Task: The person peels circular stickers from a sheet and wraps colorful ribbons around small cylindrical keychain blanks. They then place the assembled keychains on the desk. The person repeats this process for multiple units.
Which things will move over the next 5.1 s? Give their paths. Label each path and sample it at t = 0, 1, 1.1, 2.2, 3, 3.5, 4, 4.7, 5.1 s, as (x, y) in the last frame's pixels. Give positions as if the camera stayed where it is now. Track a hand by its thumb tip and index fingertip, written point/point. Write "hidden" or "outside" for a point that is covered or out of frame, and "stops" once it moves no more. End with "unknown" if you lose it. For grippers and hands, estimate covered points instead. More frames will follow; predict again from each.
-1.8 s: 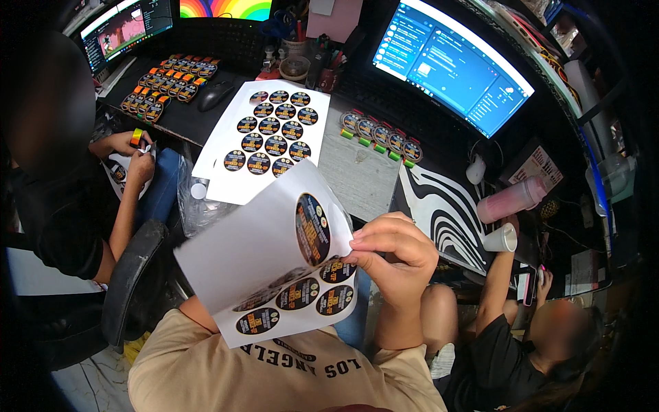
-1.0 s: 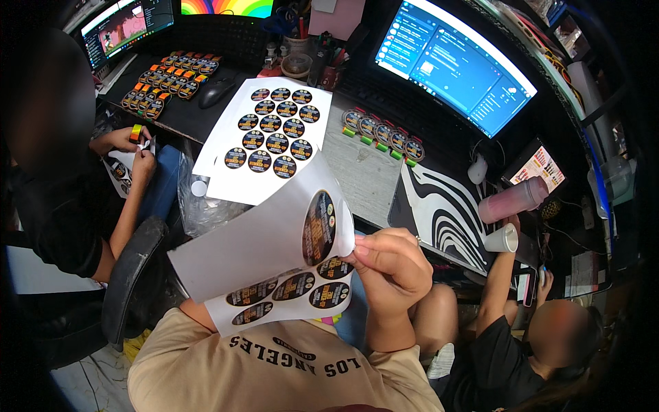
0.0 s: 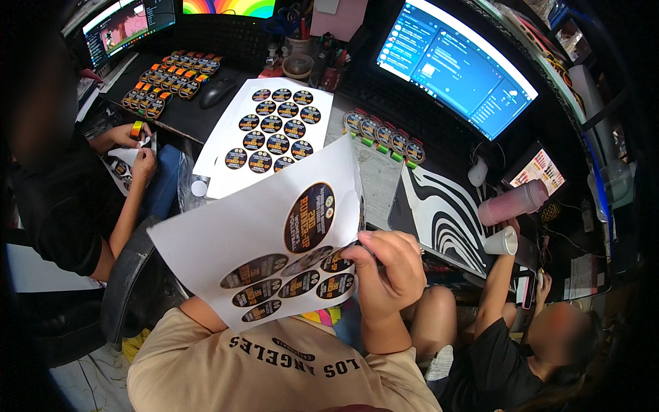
white sheet of round stickers: (270, 237) (283, 263) (283, 262) (315, 247) (282, 140) stops
round black sticker: (352, 214) (364, 231) (365, 231) hidden (400, 270) (349, 247) (333, 262) (328, 268) (343, 274)
round medal blank with rainbow ribbon: hidden hidden hidden (264, 178) (204, 102) (255, 206) (258, 256) (259, 257) (291, 293)
left hand: (301, 238)/(335, 216) (300, 219)/(333, 205) (300, 216)/(333, 203) (300, 212)/(306, 181) (224, 95)/(204, 76) (304, 219)/(302, 204) (308, 263)/(308, 251) (308, 258)/(304, 255) (316, 266)/(324, 257)
right hand: (348, 245)/(363, 236) (347, 262)/(359, 256) (347, 264)/(358, 258) (346, 278)/(339, 269) (411, 272)/(418, 266) (365, 254)/(372, 248) (357, 259)/(361, 253) (355, 285)/(374, 269) (359, 288)/(365, 281)

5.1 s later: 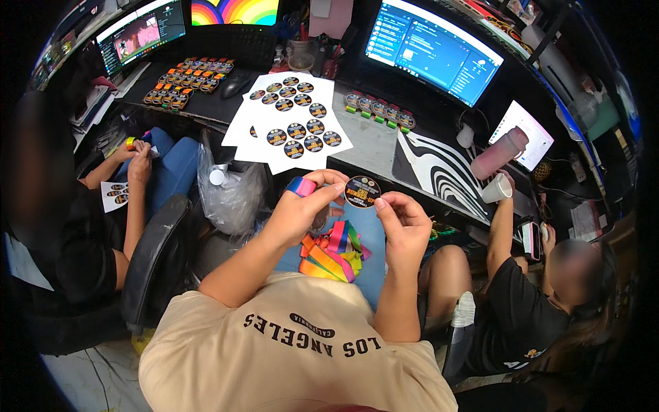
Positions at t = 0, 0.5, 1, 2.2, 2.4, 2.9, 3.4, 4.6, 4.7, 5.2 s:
round black sticker: (362, 193) (372, 222) (334, 227) (330, 228) (330, 229) (331, 228) (332, 227) (329, 217) stops
round medal blank with rainbow ribbon: (319, 217) (323, 225) (329, 225) (329, 227) (329, 228) (330, 227) (331, 226) (329, 216) stops
left hand: (340, 185)/(345, 183) (322, 162)/(367, 198) (322, 159)/(369, 206) (325, 159)/(373, 207) (324, 159)/(373, 206) (327, 160)/(373, 206) (328, 161)/(373, 205) (313, 150)/(367, 185) (308, 147)/(363, 182) (314, 150)/(369, 186)
right hand: (377, 202)/(381, 197) (386, 229)/(392, 221) (353, 232)/(370, 215) (348, 235)/(366, 224) (347, 234)/(366, 224) (350, 233)/(363, 225) (349, 233)/(362, 226) (309, 274)/(313, 234) (326, 266)/(330, 226) (335, 251)/(342, 212)

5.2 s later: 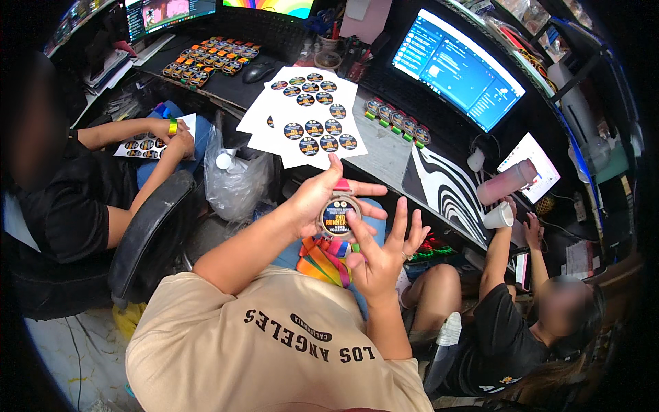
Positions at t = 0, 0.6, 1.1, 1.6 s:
round medal blank with rainbow ribbon: (339, 215) (347, 252) (369, 265) (358, 270)
left hand: (334, 151)/(381, 195) (354, 288)/(348, 300) (366, 278)/(353, 294) (349, 280)/(331, 286)
right hand: (340, 255)/(352, 217) (382, 233)/(334, 234) (429, 229)/(423, 225) (509, 254)/(508, 246)

